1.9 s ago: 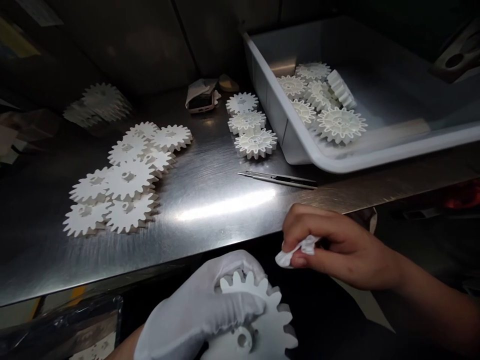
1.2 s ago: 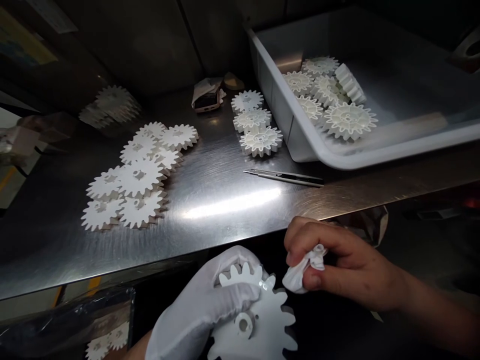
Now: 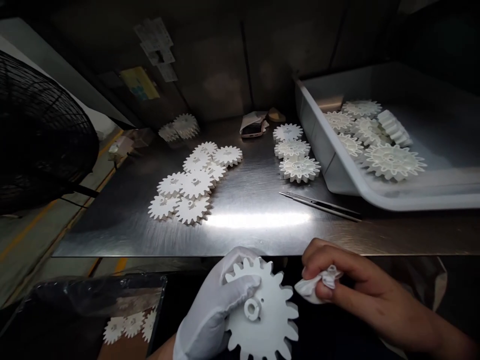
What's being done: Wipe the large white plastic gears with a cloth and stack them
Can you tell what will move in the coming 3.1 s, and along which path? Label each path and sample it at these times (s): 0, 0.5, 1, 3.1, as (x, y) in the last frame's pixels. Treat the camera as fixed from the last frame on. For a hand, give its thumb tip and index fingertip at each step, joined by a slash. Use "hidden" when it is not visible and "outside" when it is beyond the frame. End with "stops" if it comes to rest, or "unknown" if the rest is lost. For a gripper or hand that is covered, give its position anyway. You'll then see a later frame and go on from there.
white cloth: (317, 285) (307, 278) (299, 272) (276, 238)
large white plastic gear: (257, 308) (256, 331) (228, 300) (185, 151)
left hand: (257, 276)/(260, 269) (271, 322)/(267, 300) (229, 266)/(239, 261) (210, 154)/(208, 146)

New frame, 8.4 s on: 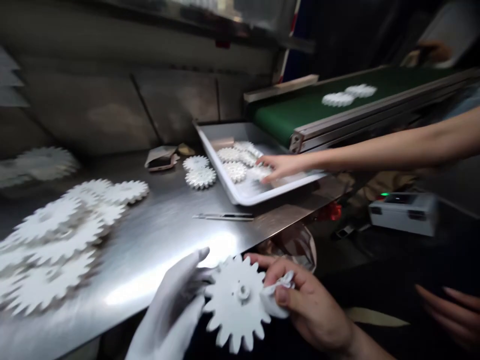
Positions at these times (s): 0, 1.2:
white cloth: (277, 295) (245, 317)
large white plastic gear: (238, 300) (210, 356)
right hand: (273, 299)/(267, 292) (247, 324)/(232, 332)

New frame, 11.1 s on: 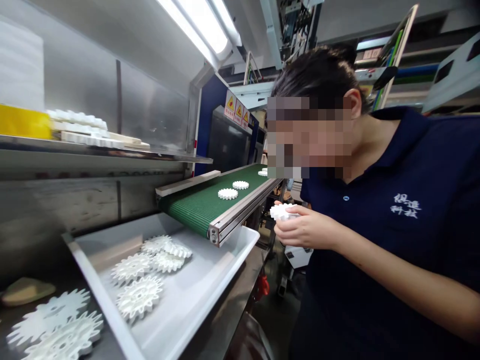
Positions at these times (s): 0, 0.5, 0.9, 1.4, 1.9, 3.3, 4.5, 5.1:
right hand: (282, 210)/(272, 215) outside outside outside outside outside outside outside

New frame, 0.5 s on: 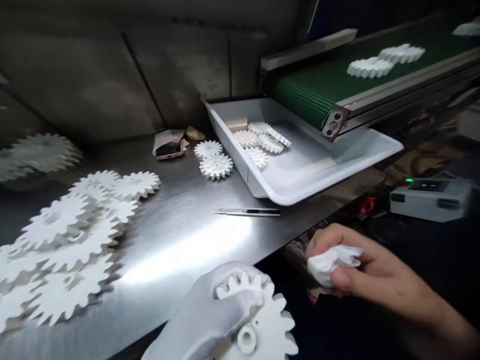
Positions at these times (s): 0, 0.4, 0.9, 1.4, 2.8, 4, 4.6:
white cloth: (331, 263) (325, 285) (323, 328) (320, 274) (304, 266) (311, 290) (322, 278)
large white plastic gear: hidden hidden (284, 359) (280, 346) (273, 345) (286, 358) (285, 355)
right hand: (331, 274)/(318, 255) (320, 301)/(310, 281) (333, 326)/(305, 328) (319, 287)/(310, 278) (303, 273)/(291, 279) (314, 308)/(310, 311) (322, 290)/(314, 292)

